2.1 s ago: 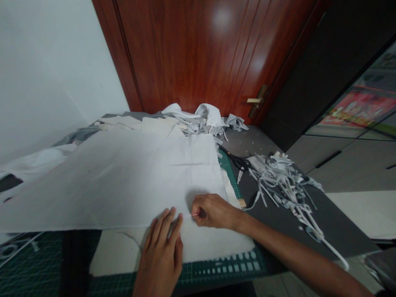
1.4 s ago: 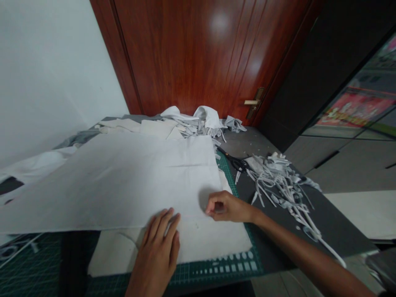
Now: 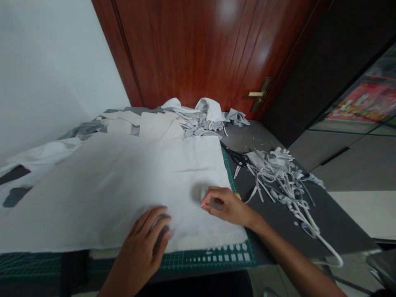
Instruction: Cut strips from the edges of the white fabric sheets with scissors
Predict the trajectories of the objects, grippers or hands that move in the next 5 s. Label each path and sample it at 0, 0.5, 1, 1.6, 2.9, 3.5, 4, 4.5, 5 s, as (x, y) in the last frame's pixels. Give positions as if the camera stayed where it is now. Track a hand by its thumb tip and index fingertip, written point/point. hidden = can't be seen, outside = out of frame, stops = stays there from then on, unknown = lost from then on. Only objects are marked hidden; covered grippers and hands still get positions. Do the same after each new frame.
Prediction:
pink tailor's chalk: (204, 205) (193, 229) (178, 231) (187, 229) (165, 230) (173, 230) (185, 229) (157, 232) (154, 234)
left hand: (167, 233)/(172, 222) (149, 234)/(155, 207) (150, 235)/(155, 208) (151, 235)/(156, 207) (143, 235)/(154, 209) (143, 236)/(154, 210) (143, 235)/(154, 209) (140, 234)/(153, 209) (140, 234)/(154, 210)
right hand: (203, 208)/(203, 209) (193, 236)/(192, 236) (179, 236)/(177, 237) (191, 234)/(188, 235) (167, 236)/(165, 238) (176, 235)/(172, 239) (190, 234)/(186, 237) (159, 237)/(155, 239) (156, 237)/(156, 240)

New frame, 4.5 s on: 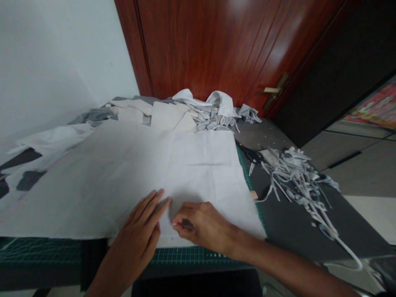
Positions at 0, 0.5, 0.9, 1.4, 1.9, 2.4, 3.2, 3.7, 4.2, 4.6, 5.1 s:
pink tailor's chalk: (176, 224) (173, 225) (183, 223) (190, 222) (189, 223) (189, 223) (189, 223) (188, 223) (182, 224) (178, 223) (177, 221)
right hand: (178, 228)/(174, 230) (175, 228)/(174, 231) (186, 226)/(183, 229) (193, 227)/(190, 229) (193, 227)/(190, 229) (192, 227)/(189, 230) (193, 227)/(189, 230) (191, 226)/(188, 229) (185, 228)/(183, 230) (182, 226)/(179, 230) (180, 226)/(177, 229)

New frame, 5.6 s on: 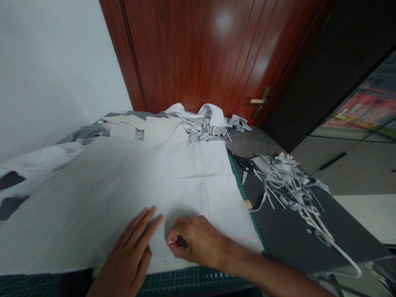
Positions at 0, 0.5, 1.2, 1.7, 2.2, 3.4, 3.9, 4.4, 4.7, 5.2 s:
pink tailor's chalk: (171, 242) (170, 242) (170, 241) (169, 241) (169, 241) (172, 223) (153, 249) (154, 249) (159, 249) (166, 246)
left hand: (147, 246)/(163, 219) (147, 247)/(162, 219) (147, 246)/(163, 219) (147, 246)/(162, 219) (147, 247)/(162, 219) (123, 246)/(137, 222) (135, 248)/(142, 222) stops
right hand: (174, 247)/(172, 250) (174, 246)/(172, 250) (173, 246)/(170, 250) (172, 246)/(170, 250) (171, 246)/(169, 251) (172, 227)/(169, 228) (153, 253)/(150, 253) (156, 253)/(153, 256) (161, 252)/(157, 255) (170, 252)/(165, 254)

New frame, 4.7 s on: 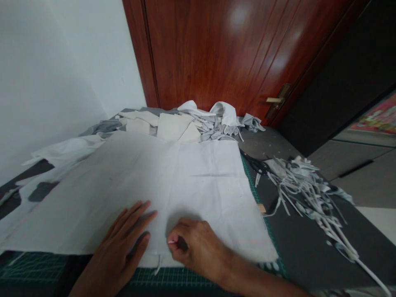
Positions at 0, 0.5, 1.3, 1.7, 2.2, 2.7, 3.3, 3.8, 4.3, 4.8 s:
pink tailor's chalk: (171, 242) (179, 241) (182, 240) (182, 237) (174, 235) (160, 239) (160, 241) (168, 240) (176, 232) (177, 232)
right hand: (174, 245)/(170, 248) (183, 246)/(178, 247) (186, 245)/(183, 245) (184, 244)/(177, 238) (176, 238)/(172, 238) (161, 245)/(157, 243) (159, 249)/(159, 248) (168, 249)/(170, 248) (178, 244)/(178, 239) (179, 242)/(178, 238)

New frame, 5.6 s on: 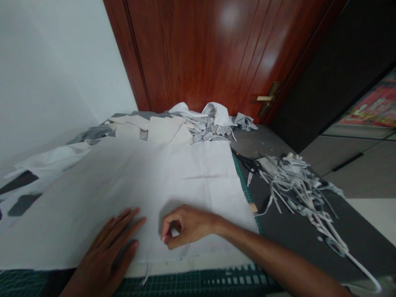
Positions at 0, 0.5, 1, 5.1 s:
pink tailor's chalk: (164, 239) (164, 238) (164, 233) (249, 174)
black tailor's scissors: (247, 163) (247, 163) (247, 163) (255, 152)
right hand: (166, 249)/(166, 244) (166, 248)/(166, 244) (164, 243)/(165, 239) (258, 154)/(266, 154)

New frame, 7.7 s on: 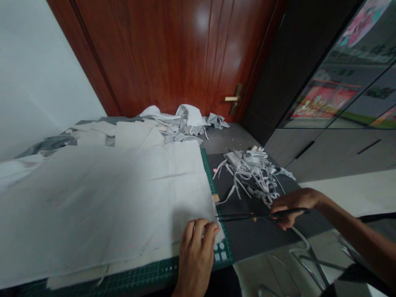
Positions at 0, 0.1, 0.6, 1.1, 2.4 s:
black tailor's scissors: (257, 216) (255, 216) (249, 216) (245, 214) (241, 217)
left hand: (212, 230)/(218, 228) (212, 229)/(219, 228) (217, 229)/(230, 240) (220, 218)/(227, 232) (221, 224)/(230, 237)
right hand: (286, 232)/(287, 230) (285, 232)/(285, 229) (278, 229)/(280, 225) (274, 228)/(277, 225) (270, 228)/(273, 219)

